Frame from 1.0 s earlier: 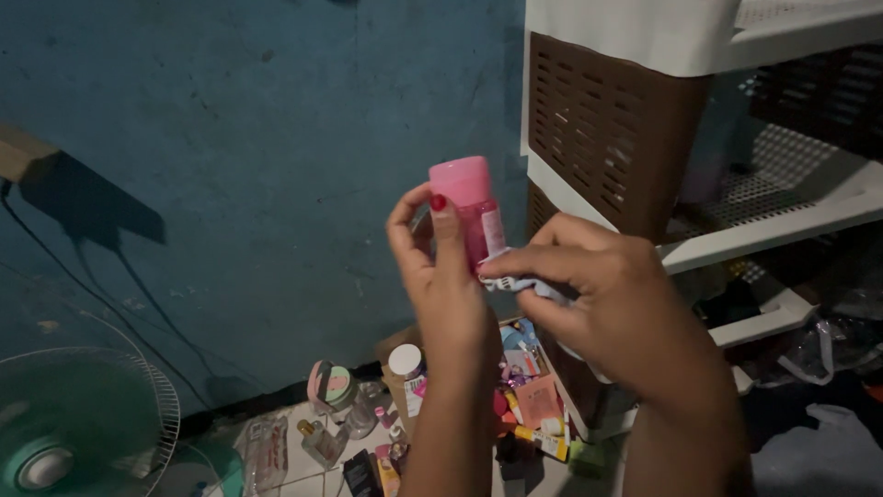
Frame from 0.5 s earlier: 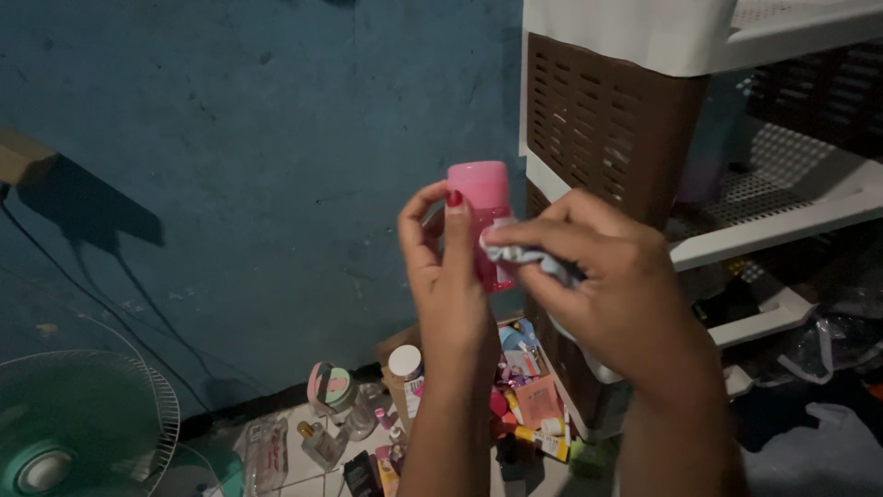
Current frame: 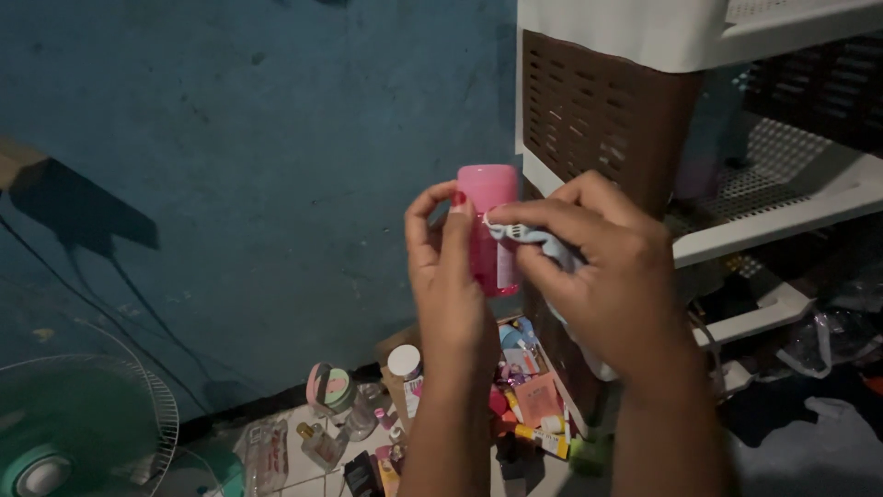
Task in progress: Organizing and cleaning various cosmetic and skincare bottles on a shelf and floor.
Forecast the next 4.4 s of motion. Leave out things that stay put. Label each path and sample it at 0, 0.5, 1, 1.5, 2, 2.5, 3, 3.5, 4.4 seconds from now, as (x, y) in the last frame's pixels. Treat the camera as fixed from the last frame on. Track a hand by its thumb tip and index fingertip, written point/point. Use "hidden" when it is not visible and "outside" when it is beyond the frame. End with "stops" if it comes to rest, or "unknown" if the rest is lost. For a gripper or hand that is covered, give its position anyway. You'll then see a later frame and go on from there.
pink translucent bottle: (488, 229) (479, 226) (462, 221) (447, 214) (478, 214) (479, 214) (442, 209) (482, 214) (435, 211)
light blue cloth: (549, 248) (546, 254) (549, 275) (552, 280) (554, 232) (554, 230) (539, 287) (554, 235) (534, 269)
left hand: (456, 204)/(452, 188) (434, 205)/(445, 188) (411, 206)/(434, 184) (416, 199)/(432, 192) (420, 209)/(493, 203) (451, 204)/(467, 198) (388, 202)/(448, 189) (468, 197)/(489, 176) (360, 214)/(426, 176)
right hand: (520, 251)/(498, 210) (510, 265)/(489, 230) (514, 280)/(492, 242) (527, 274)/(506, 239) (531, 233)/(513, 191) (525, 233)/(510, 191) (515, 282)/(487, 246) (530, 216)/(523, 173) (502, 248)/(489, 213)

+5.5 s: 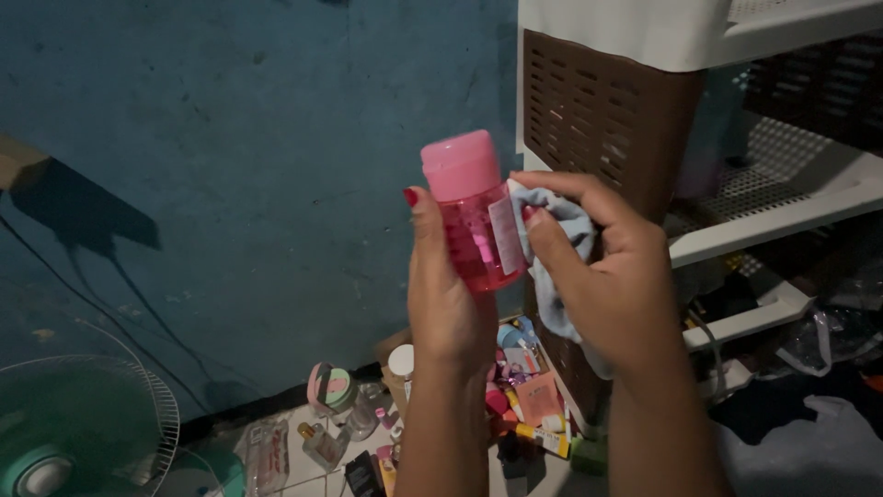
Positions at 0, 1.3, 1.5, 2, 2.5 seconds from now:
pink translucent bottle: (475, 211) (483, 208) (478, 208) (462, 204) (538, 179)
light blue cloth: (559, 248) (563, 247) (557, 247) (577, 264) (613, 226)
left hand: (406, 202)/(476, 179) (424, 201)/(477, 173) (427, 198)/(472, 174) (421, 198)/(444, 178) (551, 215)/(501, 145)
right hand: (528, 217)/(519, 182) (535, 216)/(528, 178) (533, 219)/(524, 178) (553, 249)/(538, 219) (560, 212)/(581, 157)

